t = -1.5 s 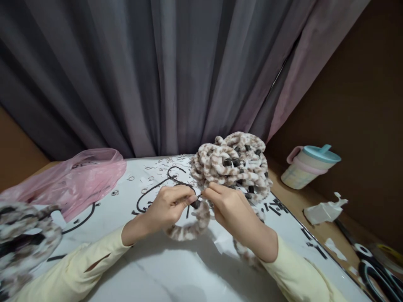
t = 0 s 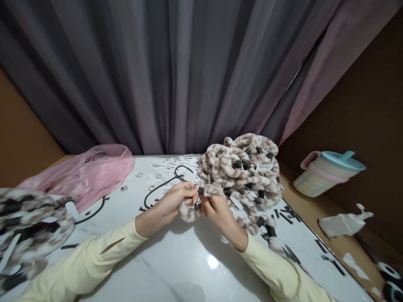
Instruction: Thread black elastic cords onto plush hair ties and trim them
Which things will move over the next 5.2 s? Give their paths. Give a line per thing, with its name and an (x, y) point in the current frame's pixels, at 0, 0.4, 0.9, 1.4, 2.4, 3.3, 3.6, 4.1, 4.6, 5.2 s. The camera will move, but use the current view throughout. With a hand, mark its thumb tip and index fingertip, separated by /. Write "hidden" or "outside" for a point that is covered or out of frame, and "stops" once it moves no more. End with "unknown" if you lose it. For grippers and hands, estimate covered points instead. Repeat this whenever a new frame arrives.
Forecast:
leopard-print plush hair tie with black cord: (195, 204) (198, 203) (204, 197) (203, 198) (198, 212) (200, 228) (201, 230) (205, 229) (207, 229) (210, 223)
left hand: (203, 188)/(194, 196) (203, 189)/(197, 197) (195, 191)/(201, 192) (194, 194)/(204, 193) (194, 197)/(193, 203) (206, 193)/(200, 201) (208, 197)/(202, 204) (206, 202)/(208, 207) (207, 210)/(219, 204) (206, 216)/(213, 211)

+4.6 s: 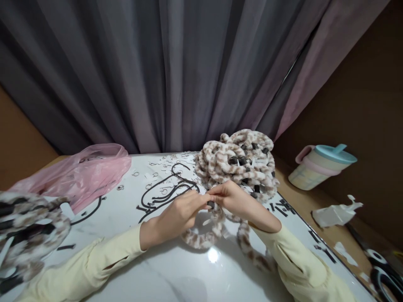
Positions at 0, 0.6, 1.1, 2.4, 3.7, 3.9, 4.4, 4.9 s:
leopard-print plush hair tie with black cord: (203, 225) (206, 219) (204, 202) (197, 207) (197, 222) (199, 221) (211, 213) (200, 227)
left hand: (203, 206)/(215, 200) (201, 211)/(208, 206) (194, 192)/(199, 200) (198, 183)/(190, 196) (203, 191)/(196, 200) (203, 197)/(198, 203) (204, 218)/(205, 220) (207, 205)/(211, 227)
right hand: (208, 197)/(206, 207) (207, 206)/(208, 211) (209, 194)/(207, 198) (207, 190)/(200, 185) (201, 191)/(206, 191) (204, 192)/(208, 193) (213, 214)/(209, 213) (219, 222)/(206, 220)

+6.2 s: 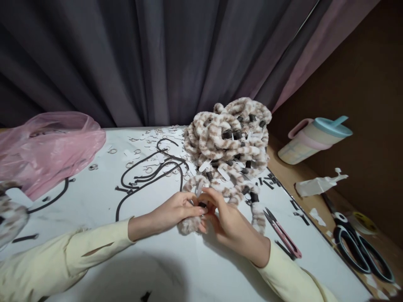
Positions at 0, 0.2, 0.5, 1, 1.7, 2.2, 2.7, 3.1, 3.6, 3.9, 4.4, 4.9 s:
leopard-print plush hair tie with black cord: (193, 218) (192, 219) (191, 217) (193, 216) (190, 218) (184, 225) (187, 203) (197, 208) (194, 185) (193, 184) (196, 183) (196, 181)
left hand: (207, 210)/(207, 210) (208, 211)/(205, 210) (206, 208)/(203, 206) (205, 198)/(195, 209) (204, 208)/(193, 213) (207, 219)/(201, 226) (201, 184)/(196, 201) (209, 195)/(201, 204) (201, 195)/(196, 207) (201, 195)/(195, 207) (202, 196)/(197, 205) (200, 194)/(192, 203)
right hand: (208, 217)/(201, 190) (207, 216)/(198, 194) (206, 216)/(201, 191) (209, 214)/(204, 196) (205, 211)/(203, 197) (207, 219)/(198, 207) (202, 202)/(205, 200) (192, 215)/(200, 224) (200, 205)/(207, 218) (199, 205)/(203, 217) (201, 208)/(200, 216) (321, 185)/(362, 184)

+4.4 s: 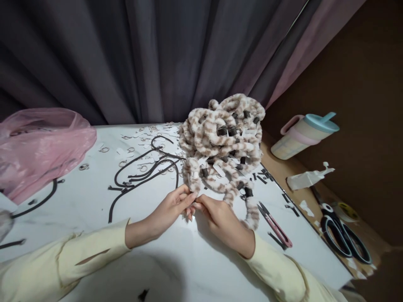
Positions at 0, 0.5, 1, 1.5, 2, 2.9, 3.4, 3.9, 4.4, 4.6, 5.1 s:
small white glue bottle: (307, 179) (307, 179) (309, 179) (285, 190) (224, 205) (219, 202) stops
right hand: (197, 205)/(196, 212) (310, 179)/(347, 176) (292, 179)/(302, 177) (285, 197)/(284, 184) (238, 208)/(225, 196) (228, 203)/(222, 199) (227, 202)/(223, 200) (228, 203)/(222, 200) (227, 204)/(222, 199) (231, 205)/(224, 200) (230, 205)/(224, 202)

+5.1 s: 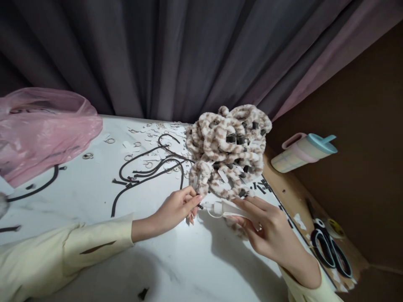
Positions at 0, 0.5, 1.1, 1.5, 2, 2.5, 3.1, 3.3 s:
right hand: (239, 212)/(231, 208) (239, 215)/(231, 210) (236, 214)/(229, 210) (235, 217)/(229, 210) stops

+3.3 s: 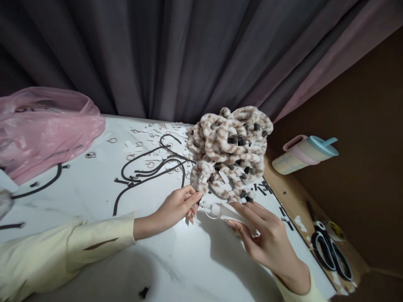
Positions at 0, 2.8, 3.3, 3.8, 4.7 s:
leopard-print plush hair tie with black cord: (201, 180) (198, 193) (198, 183) (202, 180) (219, 176)
small white glue bottle: (231, 213) (313, 198) stops
pink thread snips: hidden (274, 239) (274, 237) (319, 230) (280, 218)
left hand: (205, 192)/(196, 204) (202, 213)/(200, 212) (203, 192)/(196, 201) (207, 177)/(203, 185) (220, 171)/(212, 182)

